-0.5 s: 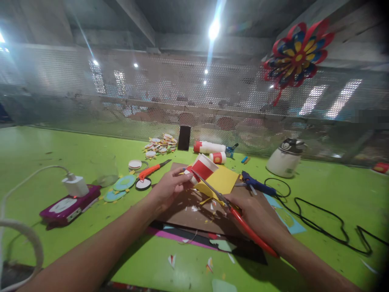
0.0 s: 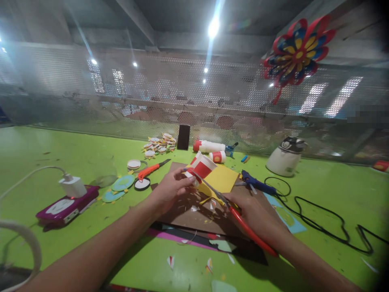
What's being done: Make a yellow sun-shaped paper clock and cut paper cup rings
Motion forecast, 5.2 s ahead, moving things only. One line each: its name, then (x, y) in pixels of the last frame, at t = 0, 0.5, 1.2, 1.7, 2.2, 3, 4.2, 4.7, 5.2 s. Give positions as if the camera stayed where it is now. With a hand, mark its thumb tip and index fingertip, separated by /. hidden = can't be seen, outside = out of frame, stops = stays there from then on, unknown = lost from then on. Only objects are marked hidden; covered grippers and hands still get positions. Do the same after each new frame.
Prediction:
red-handled scissors: (231, 208) (230, 210) (233, 211) (233, 211) (234, 202) (236, 192) (228, 203) (236, 195) (230, 206)
red and white paper cup: (202, 167) (209, 174) stops
paper cup base ring: hidden (190, 176) (191, 178) (191, 179) (191, 175) (185, 172) (182, 167) (194, 163) (190, 165)
left hand: (198, 179)/(195, 171) (193, 174)/(191, 168) (198, 180)/(192, 167) (198, 181)/(191, 167) (195, 176)/(193, 168) (188, 172)/(187, 163) (189, 170)/(184, 158) (200, 167)/(195, 149) (189, 163)/(190, 154)

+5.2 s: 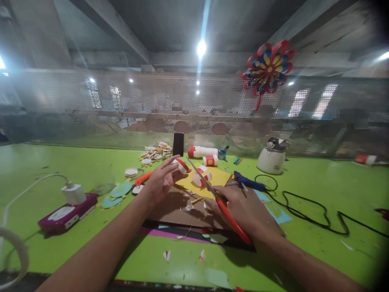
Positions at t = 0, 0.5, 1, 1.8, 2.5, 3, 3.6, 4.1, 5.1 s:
paper cup base ring: (181, 166) (183, 169) (180, 167) (184, 169) (189, 173) (182, 170) (179, 172) (180, 172) (176, 169)
left hand: (180, 164)/(182, 157) (181, 166)/(185, 164) (176, 165)/(183, 166) (186, 170)/(183, 159) (192, 177)/(180, 156) (179, 165)/(182, 164) (175, 167)/(179, 166) (175, 167)/(181, 165) (172, 164)/(181, 169)
right hand: (209, 198)/(212, 192) (210, 202)/(214, 192) (215, 192)/(214, 186) (212, 195)/(213, 187) (213, 195)/(213, 190) (210, 197)/(208, 192) stops

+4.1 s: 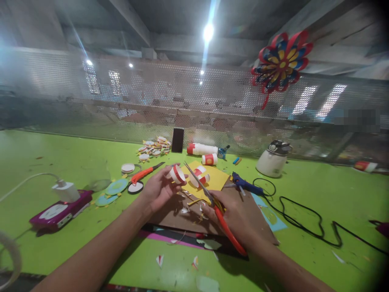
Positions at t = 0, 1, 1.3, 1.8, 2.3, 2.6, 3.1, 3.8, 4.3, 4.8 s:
left hand: (173, 169)/(179, 166) (170, 165)/(179, 171) (169, 165)/(179, 171) (170, 166)/(178, 169) (169, 167)/(180, 169) (169, 167)/(179, 169) (175, 168)/(176, 163) (177, 170)/(177, 159) (181, 174)/(176, 157) (182, 173)/(179, 163)

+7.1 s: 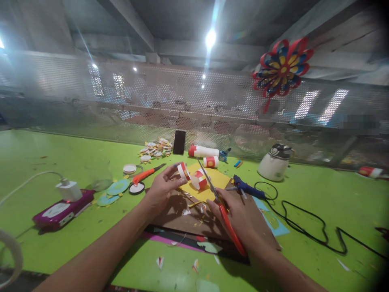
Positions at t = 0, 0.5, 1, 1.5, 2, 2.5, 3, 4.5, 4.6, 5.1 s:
left hand: (188, 180)/(185, 165) (185, 175)/(183, 165) (185, 175)/(182, 165) (187, 178)/(185, 166) (178, 170)/(183, 170) (172, 166)/(183, 169) (175, 168)/(180, 167) (189, 179)/(183, 166) (188, 178)/(183, 167) (180, 173)/(180, 172)

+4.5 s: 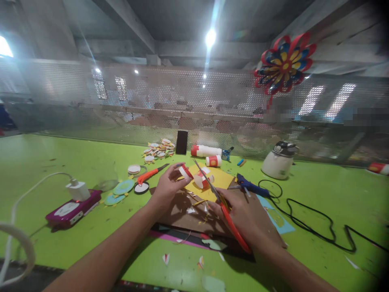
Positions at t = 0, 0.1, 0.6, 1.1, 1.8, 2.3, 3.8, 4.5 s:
red-handled scissors: (223, 207) (223, 207) (223, 207) (223, 207) (223, 207) (222, 207) hidden (229, 194)
left hand: (192, 177)/(186, 165) (191, 177)/(186, 166) (183, 172)/(184, 171) (180, 168)/(179, 161) (187, 174)/(179, 162) (189, 175)/(180, 162) (176, 171)/(181, 172) (191, 181)/(186, 169)

